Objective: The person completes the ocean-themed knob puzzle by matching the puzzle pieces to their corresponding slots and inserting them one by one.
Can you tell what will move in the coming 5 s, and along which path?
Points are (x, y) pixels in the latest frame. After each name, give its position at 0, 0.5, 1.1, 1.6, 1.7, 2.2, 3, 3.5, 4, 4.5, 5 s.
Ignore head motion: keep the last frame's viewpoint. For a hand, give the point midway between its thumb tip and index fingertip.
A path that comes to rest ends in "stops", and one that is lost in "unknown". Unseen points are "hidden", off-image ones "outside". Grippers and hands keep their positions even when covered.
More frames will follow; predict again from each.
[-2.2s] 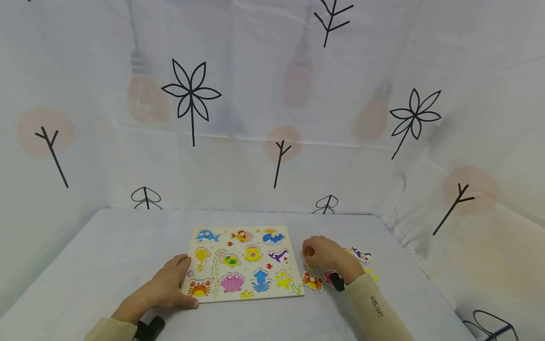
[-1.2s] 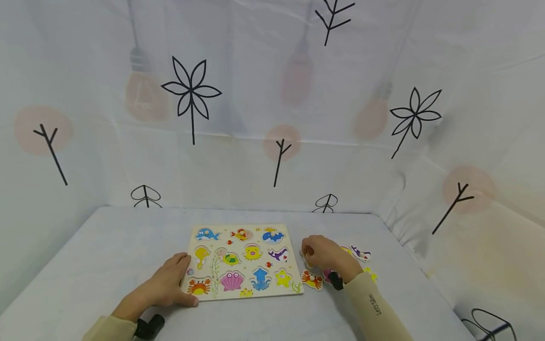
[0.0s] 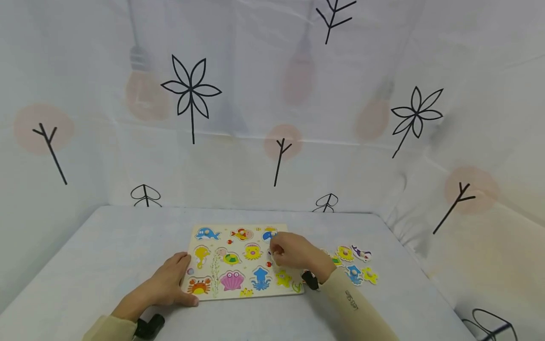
yellow seahorse puzzle piece: (272, 258) (248, 254) (226, 254) (211, 254) (208, 255) (200, 259) stops
right hand: (281, 257) (258, 254) (235, 252) (218, 251) (215, 252) (207, 256) (204, 259) (204, 257) (224, 258) (252, 261) (278, 260)

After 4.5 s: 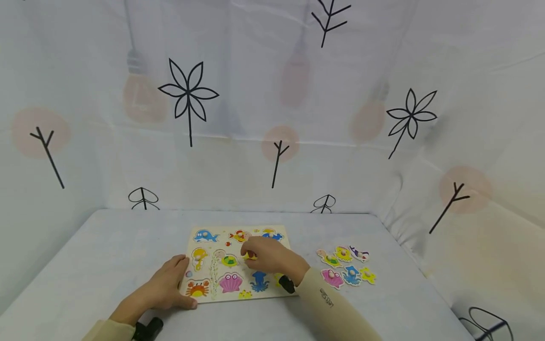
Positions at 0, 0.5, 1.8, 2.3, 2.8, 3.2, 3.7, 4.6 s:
green turtle puzzle piece: (329, 259) (329, 259) (329, 259) (329, 259) (328, 259) (327, 259) (326, 258) (315, 256)
right hand: (251, 262) (277, 261) (325, 250) (332, 253) (334, 260) (336, 261) (334, 260) (323, 259)

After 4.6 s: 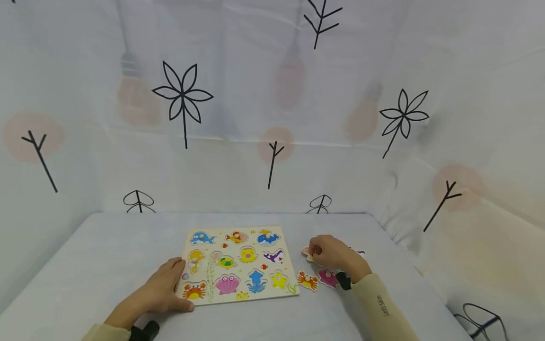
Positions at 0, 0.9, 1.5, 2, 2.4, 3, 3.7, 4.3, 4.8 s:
green turtle puzzle piece: (312, 256) (282, 253) (251, 255) (231, 257) (222, 259) stops
right hand: (320, 258) (289, 257) (260, 260) (241, 261) (230, 262) (228, 263) (228, 263) (234, 262) (261, 261)

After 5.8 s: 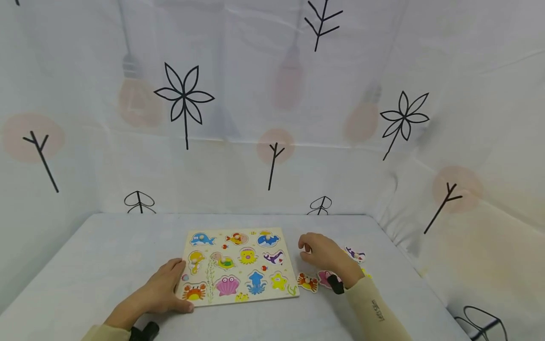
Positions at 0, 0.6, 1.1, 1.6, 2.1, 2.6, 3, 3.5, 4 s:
round yellow fish puzzle piece: hidden hidden hidden (337, 257) (337, 255) (337, 255) (332, 254) (323, 253) (315, 255)
right hand: (308, 255) (329, 249) (338, 250) (343, 255) (346, 256) (346, 256) (341, 254) (332, 254) (323, 255)

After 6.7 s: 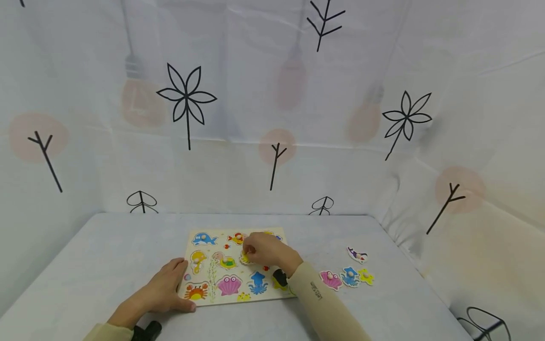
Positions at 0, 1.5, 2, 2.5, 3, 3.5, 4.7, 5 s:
right hand: (253, 257) (253, 257) (253, 257) (254, 255) (262, 257) (290, 257) (348, 250) (355, 251)

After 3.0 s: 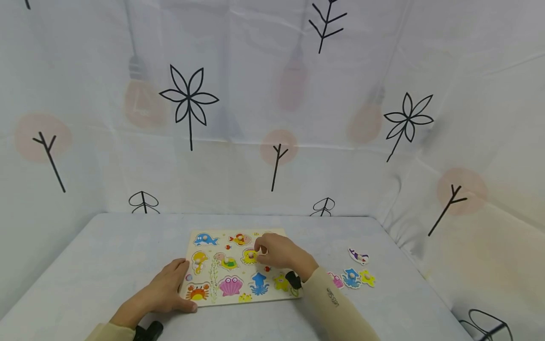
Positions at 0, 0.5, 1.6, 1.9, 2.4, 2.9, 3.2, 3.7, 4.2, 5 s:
purple and white whale puzzle piece: (359, 257) (359, 257) hidden hidden (357, 254) (356, 254) (355, 255) (350, 254) (337, 253) (311, 255)
right hand: (263, 258) (291, 258) (349, 252) (356, 252) (365, 257) (365, 260) (366, 260) (361, 258) (346, 257) (320, 259)

